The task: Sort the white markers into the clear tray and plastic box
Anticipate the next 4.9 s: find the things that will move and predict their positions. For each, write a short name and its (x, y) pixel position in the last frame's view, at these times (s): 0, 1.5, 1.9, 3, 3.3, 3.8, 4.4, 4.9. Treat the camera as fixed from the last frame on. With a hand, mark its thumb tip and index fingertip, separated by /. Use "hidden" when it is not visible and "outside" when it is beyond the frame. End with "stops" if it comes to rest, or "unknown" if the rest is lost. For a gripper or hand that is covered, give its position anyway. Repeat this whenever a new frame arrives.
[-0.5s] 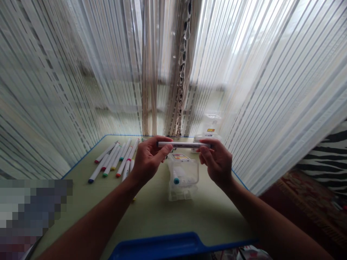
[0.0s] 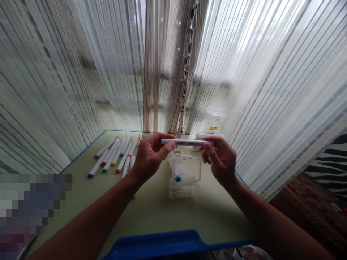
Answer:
left hand: (176, 143)/(176, 140) (179, 146)/(176, 143) (173, 141)/(176, 142) (179, 145)/(177, 142) (178, 144)/(177, 143) (169, 136)/(175, 137) (172, 139)/(174, 137) (179, 148)/(176, 142)

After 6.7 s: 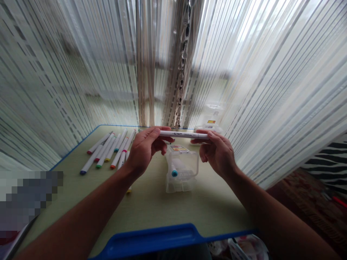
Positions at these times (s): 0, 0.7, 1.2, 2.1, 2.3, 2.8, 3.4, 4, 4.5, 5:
left hand: (162, 128)/(171, 131) (164, 132)/(171, 132) (176, 139)/(172, 136) (176, 138)/(173, 136) (172, 133)/(172, 133) (165, 128)/(171, 131) (178, 143)/(172, 138) (169, 132)/(172, 133) (165, 132)/(171, 134) (164, 133)/(171, 135)
right hand: (208, 132)/(197, 133) (207, 133)/(198, 134) (201, 138)/(197, 136) (199, 139)/(197, 137) (203, 135)/(197, 134) (209, 132)/(197, 132) (199, 139)/(197, 137) (206, 133)/(197, 133) stops

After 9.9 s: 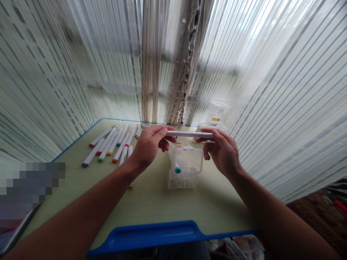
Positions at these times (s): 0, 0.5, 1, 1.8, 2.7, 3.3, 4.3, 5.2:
left hand: (169, 130)/(175, 131) (169, 130)/(175, 132) (170, 130)/(176, 132) (181, 135)/(178, 135) (181, 136)/(178, 134) (168, 128)/(174, 128) (173, 130)/(176, 130) (174, 128)/(176, 129)
right hand: (213, 131)/(202, 132) (213, 131)/(202, 132) (213, 131)/(202, 132) (204, 136)/(201, 134) (203, 136)/(201, 133) (212, 130)/(202, 131) (207, 132)/(202, 132) (211, 129)/(203, 132)

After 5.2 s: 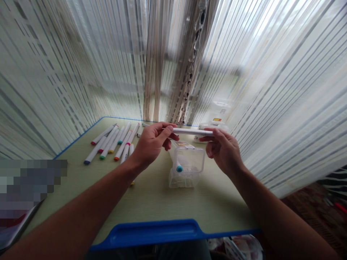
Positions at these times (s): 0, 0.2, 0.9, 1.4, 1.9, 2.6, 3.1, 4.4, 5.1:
left hand: (175, 127)/(177, 129) (180, 131)/(178, 131) (176, 126)/(178, 130) (179, 130)/(178, 133) (183, 135)/(178, 135) (175, 128)/(177, 131) (184, 139)/(178, 134) (183, 136)/(178, 136) (175, 126)/(177, 129)
right hand: (213, 128)/(205, 131) (208, 132)/(204, 133) (213, 129)/(204, 131) (211, 130)/(204, 132) (206, 134)/(205, 134) (213, 129)/(205, 130) (203, 137)/(205, 136) (206, 134)/(205, 134) (213, 129)/(205, 131)

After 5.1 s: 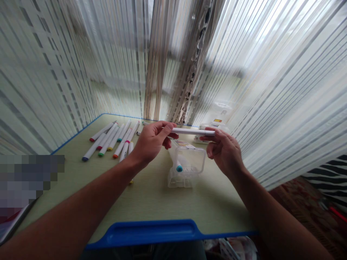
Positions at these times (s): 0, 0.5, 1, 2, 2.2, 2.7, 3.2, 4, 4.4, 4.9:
left hand: (177, 125)/(178, 128) (188, 139)/(180, 135) (179, 127)/(178, 131) (187, 139)/(179, 136) (185, 136)/(179, 135) (175, 126)/(177, 129) (186, 138)/(179, 135) (179, 130)/(179, 132) (186, 139)/(180, 136) (175, 127)/(177, 129)
right hand: (215, 129)/(206, 131) (206, 136)/(207, 136) (214, 131)/(206, 131) (203, 138)/(206, 138) (207, 134)/(207, 138) (211, 131)/(205, 132) (203, 138)/(206, 137) (209, 133)/(206, 133) (205, 137)/(208, 136) (212, 131)/(206, 130)

